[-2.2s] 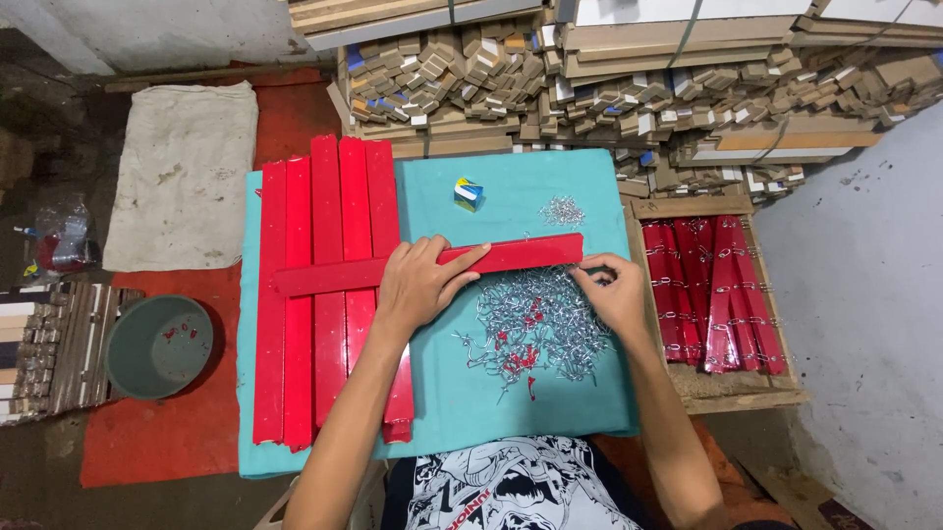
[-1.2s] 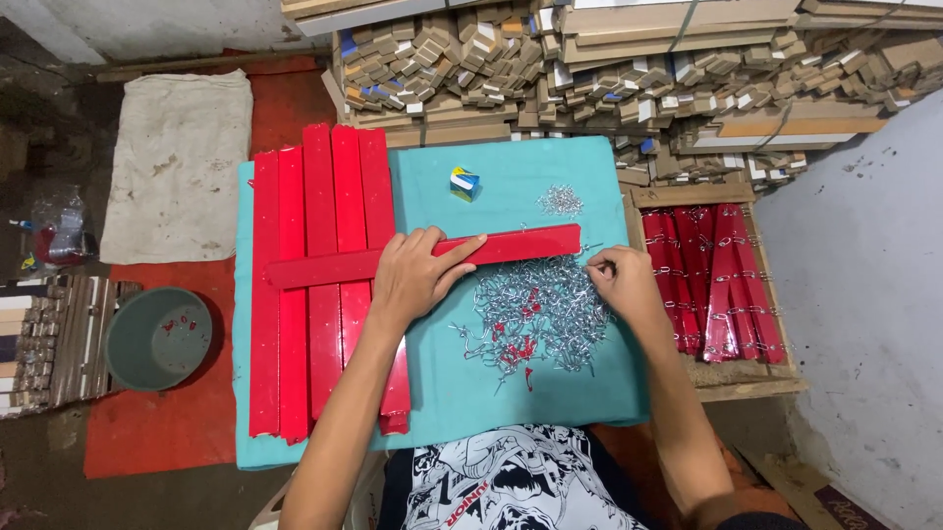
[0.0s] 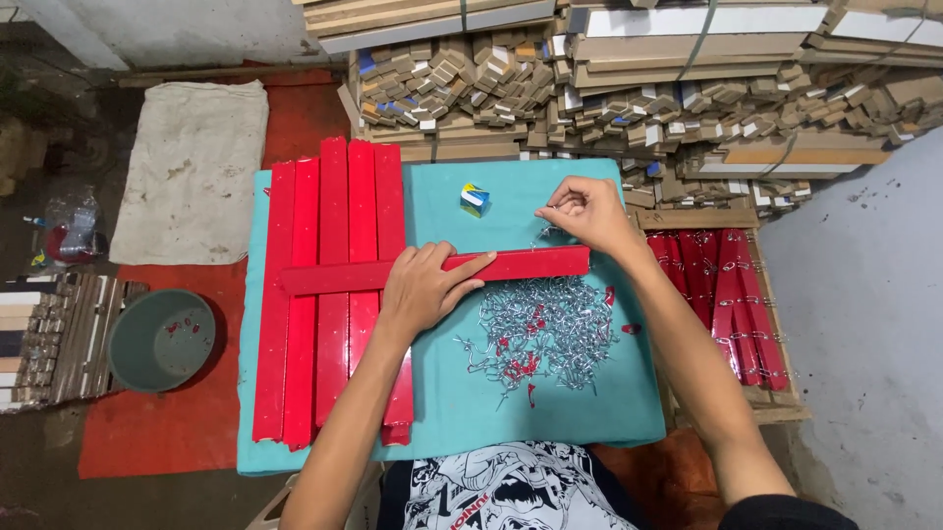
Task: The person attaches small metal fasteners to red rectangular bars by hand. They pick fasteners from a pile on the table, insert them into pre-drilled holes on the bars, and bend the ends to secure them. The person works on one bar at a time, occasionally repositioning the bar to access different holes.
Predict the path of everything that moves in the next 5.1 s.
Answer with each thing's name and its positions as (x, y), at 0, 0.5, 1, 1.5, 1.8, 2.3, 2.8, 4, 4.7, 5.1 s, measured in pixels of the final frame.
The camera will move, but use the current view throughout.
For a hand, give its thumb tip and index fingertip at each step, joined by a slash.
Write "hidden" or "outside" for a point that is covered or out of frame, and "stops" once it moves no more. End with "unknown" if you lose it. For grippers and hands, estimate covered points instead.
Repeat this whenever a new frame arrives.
metal wire hook: (544, 215) (539, 232) (567, 241) (498, 246) (500, 241) (519, 235) (550, 244) (491, 236) (545, 235) (530, 244)
right hand: (544, 214)/(550, 206) (540, 221)/(547, 208) (571, 243)/(561, 209) (496, 248)/(491, 237) (494, 236)/(488, 235) (512, 228)/(506, 228) (560, 254)/(561, 245) (502, 236)/(478, 231) (564, 241)/(551, 217) (533, 258)/(523, 240)

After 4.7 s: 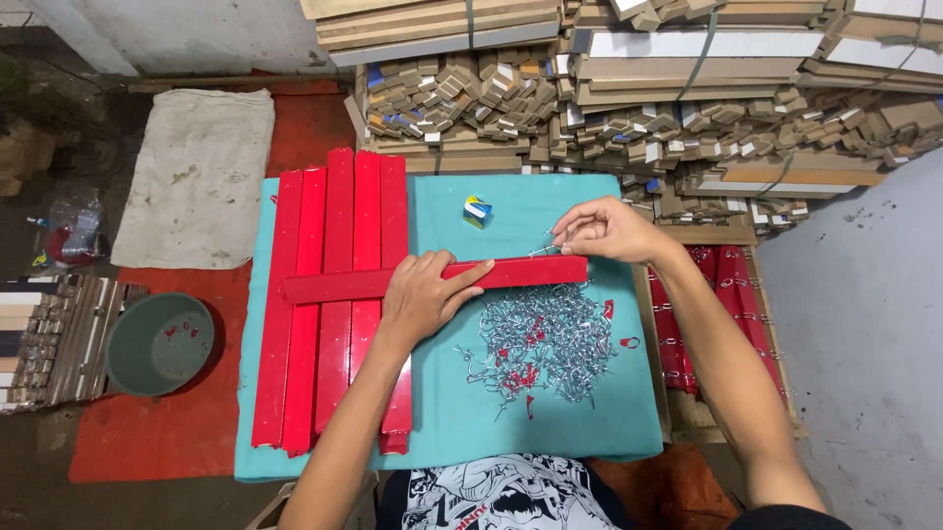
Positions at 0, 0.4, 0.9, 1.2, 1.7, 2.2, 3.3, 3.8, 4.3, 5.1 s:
metal wire hook: (545, 249) (531, 257) (498, 255) (511, 256) (544, 250) (537, 269) (502, 257) (528, 258) (551, 249) (555, 253)
left hand: (480, 289)/(490, 267) (478, 291)/(488, 270) (477, 292)/(485, 272) (483, 294)/(493, 273) (480, 290)/(488, 269) (480, 292)/(487, 272) (479, 296)/(476, 276) stops
right hand: (564, 255)/(552, 231) (534, 272)/(524, 253) (486, 255)/(492, 255) (501, 253)/(505, 257) (561, 256)/(550, 245) (543, 268)/(533, 268) (506, 260)/(487, 248) (527, 251)/(503, 249) (557, 246)/(544, 234) (574, 256)/(567, 233)

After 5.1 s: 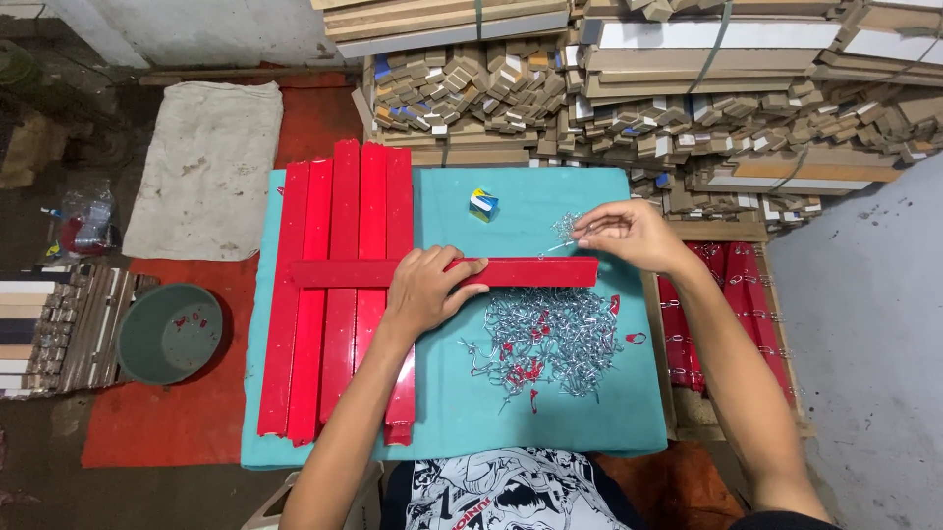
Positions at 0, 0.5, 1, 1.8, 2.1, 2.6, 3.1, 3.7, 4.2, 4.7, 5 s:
red rectangular bar: (443, 272) (443, 272) (439, 274) (446, 273) (494, 266) (576, 281) (542, 279) (527, 257) (530, 274) (523, 280) (521, 280)
left hand: (485, 287)/(476, 271) (485, 283)/(476, 274) (485, 284)/(475, 275) (486, 287)/(482, 261) (463, 279)/(451, 245) (460, 295)/(447, 267) (443, 291)/(440, 265) (433, 278)/(428, 254) (438, 285)/(433, 265) (443, 287)/(439, 263) (446, 287)/(443, 264)
right hand: (579, 249)/(573, 226) (597, 238)/(574, 239) (544, 263)/(542, 265) (559, 278)/(557, 277) (602, 275)/(595, 280) (691, 295)/(680, 285) (655, 272)/(653, 251) (566, 333)/(572, 304) (663, 309)/(662, 289) (599, 230)/(592, 217) (594, 240)/(590, 230)

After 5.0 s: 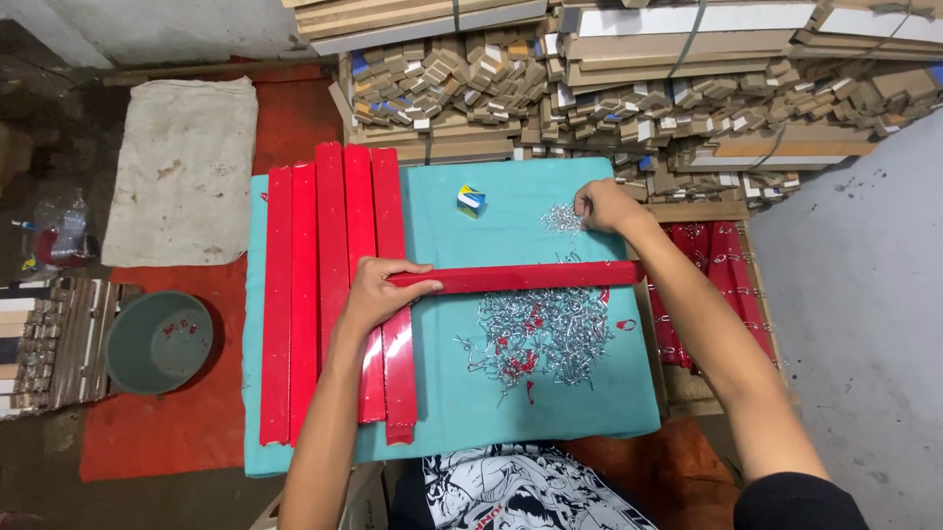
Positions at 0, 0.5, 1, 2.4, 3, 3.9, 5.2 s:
small metal screw eye: (581, 216) (570, 213) (450, 256) (416, 262) stops
left hand: (442, 288)/(437, 265) (440, 288)/(435, 268) (440, 293)/(430, 270) (428, 279)/(419, 260) stops
right hand: (583, 229)/(579, 219) (577, 219)/(570, 210) (451, 256)/(444, 254) (422, 264)/(417, 265) (418, 267)/(424, 265) stops

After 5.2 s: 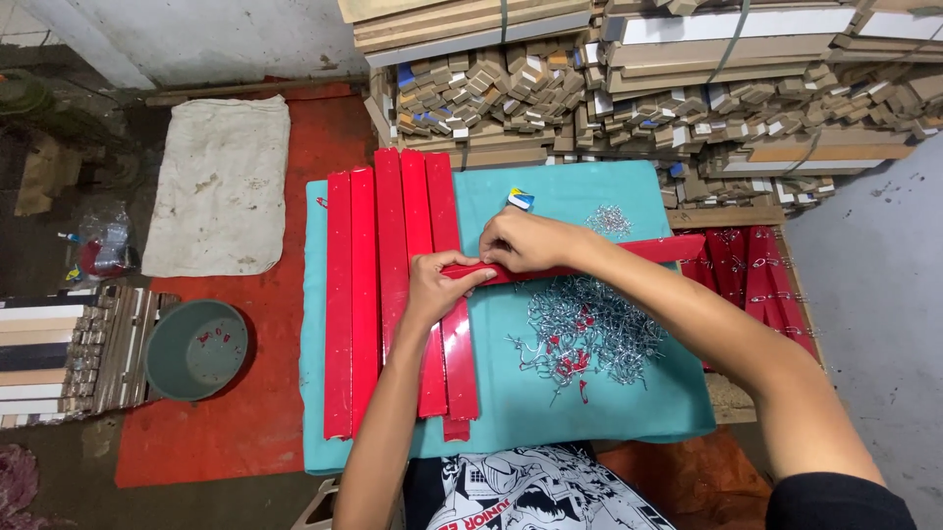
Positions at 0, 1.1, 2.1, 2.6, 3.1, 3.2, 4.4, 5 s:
right hand: (483, 259)/(491, 264) (488, 260)/(482, 261) (494, 251)/(487, 251) (486, 261)/(500, 263) (488, 259)/(485, 247) (501, 253)/(482, 251) (489, 257)/(504, 261) (481, 247)/(501, 260)

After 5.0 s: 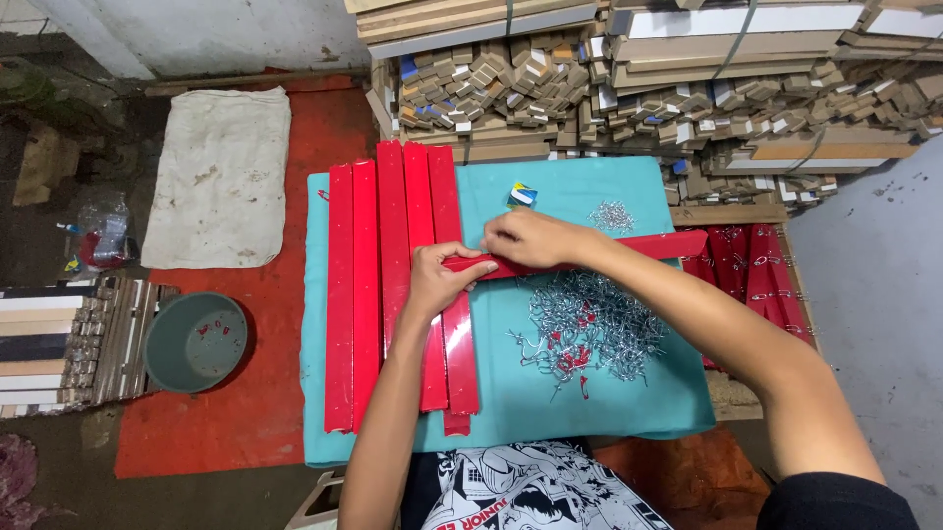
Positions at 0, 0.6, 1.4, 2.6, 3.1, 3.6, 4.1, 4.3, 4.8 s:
right hand: (485, 241)/(504, 255) (496, 248)/(493, 253) (492, 254)/(504, 255) (490, 251)/(502, 259) (489, 247)/(505, 256) (504, 245)/(496, 245) (488, 248)/(503, 259) (487, 242)/(506, 257) (494, 242)/(479, 253)

